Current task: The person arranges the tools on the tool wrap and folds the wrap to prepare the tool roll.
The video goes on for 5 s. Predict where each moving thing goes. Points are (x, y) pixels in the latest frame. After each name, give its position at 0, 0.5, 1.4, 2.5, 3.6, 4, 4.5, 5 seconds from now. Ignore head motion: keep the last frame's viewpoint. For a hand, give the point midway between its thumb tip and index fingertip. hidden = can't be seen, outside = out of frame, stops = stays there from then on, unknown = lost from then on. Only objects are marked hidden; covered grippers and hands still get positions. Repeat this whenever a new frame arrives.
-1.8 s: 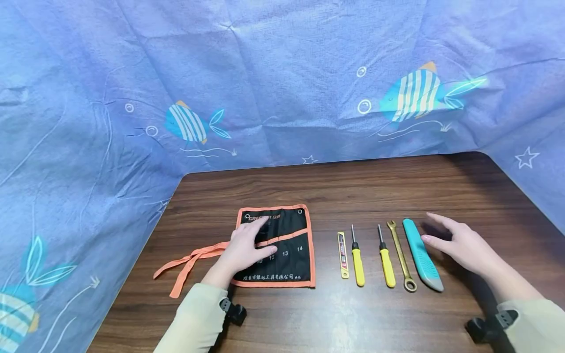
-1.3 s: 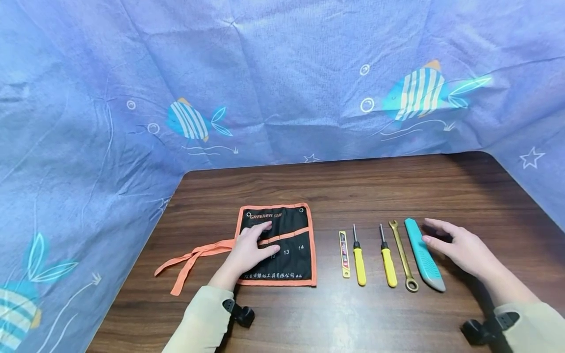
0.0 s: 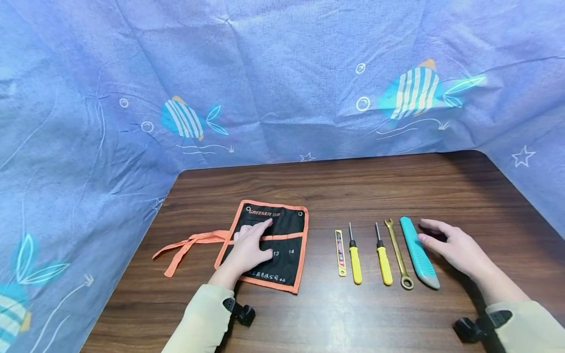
left hand: (272, 236) (269, 239) (266, 235) (270, 244) (278, 254) (285, 262) (286, 269) (284, 269)

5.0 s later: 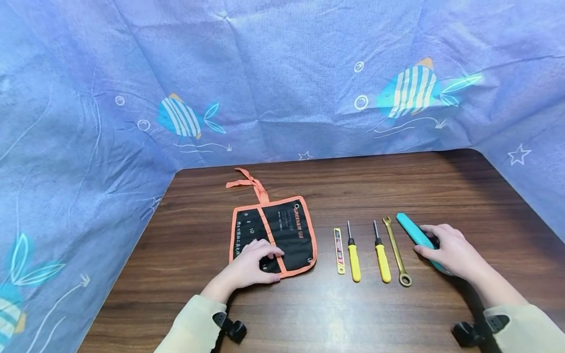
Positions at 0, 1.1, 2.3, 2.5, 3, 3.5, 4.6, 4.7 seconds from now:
teal utility knife: (422, 241) (419, 233) (385, 226) (381, 224) (373, 225) (357, 226) (316, 248) (315, 250)
right hand: (420, 238) (423, 237) (391, 232) (387, 229) (379, 231) (362, 232) (323, 253) (321, 254)

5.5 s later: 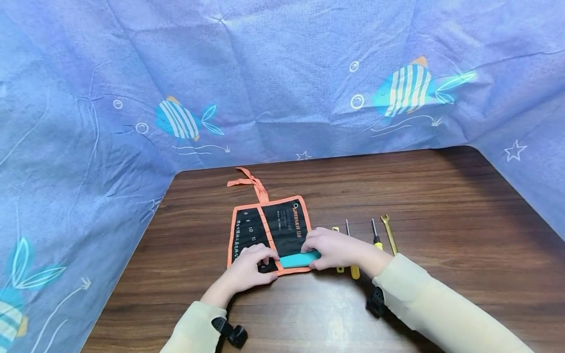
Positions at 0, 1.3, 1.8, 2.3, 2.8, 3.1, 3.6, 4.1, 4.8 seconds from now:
teal utility knife: (303, 259) (307, 259) (302, 260) (294, 263) (286, 263) stops
right hand: (306, 263) (324, 262) (320, 264) (309, 265) (293, 267) (290, 266) (290, 266) (290, 266) (326, 248)

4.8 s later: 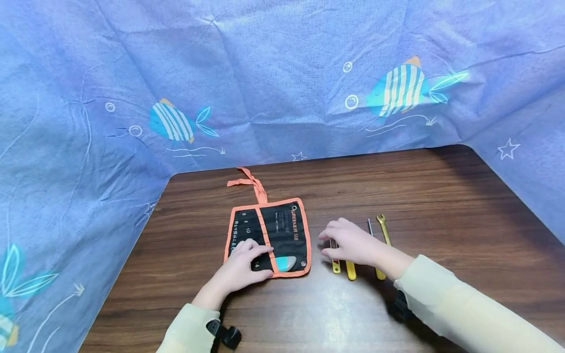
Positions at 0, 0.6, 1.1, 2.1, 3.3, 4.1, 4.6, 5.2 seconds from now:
gold combination wrench: (389, 245) (389, 245) (389, 245) (392, 247) (406, 239) (407, 239) (404, 242) (411, 237)
right hand: (321, 249) (366, 246) (381, 244) (399, 254) (424, 253) (423, 252) (422, 254) (427, 251)

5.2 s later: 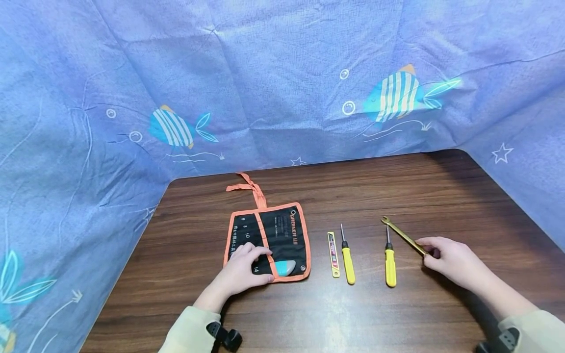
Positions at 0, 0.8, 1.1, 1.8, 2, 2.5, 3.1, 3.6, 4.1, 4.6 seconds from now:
gold combination wrench: (409, 239) (415, 239) (416, 235) (416, 232) (413, 227) (381, 226) (327, 241) (309, 250) (296, 251) (288, 253)
right hand: (424, 253) (427, 249) (428, 244) (426, 238) (425, 234) (391, 232) (335, 246) (317, 254) (302, 253) (291, 257)

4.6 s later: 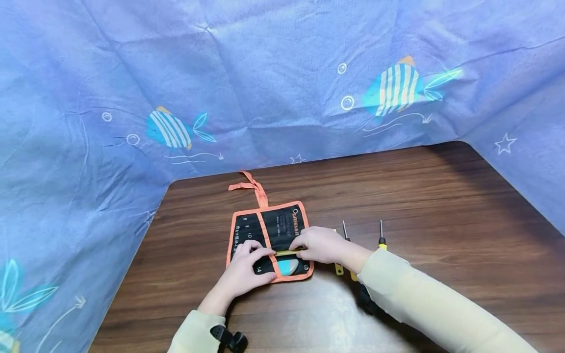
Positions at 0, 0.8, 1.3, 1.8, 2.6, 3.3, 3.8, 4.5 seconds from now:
gold combination wrench: (290, 252) (290, 254) (289, 254) (285, 254) (279, 255) stops
right hand: (293, 256) (308, 253) (318, 254) (309, 253) (291, 256) (298, 248) (313, 244) (359, 240)

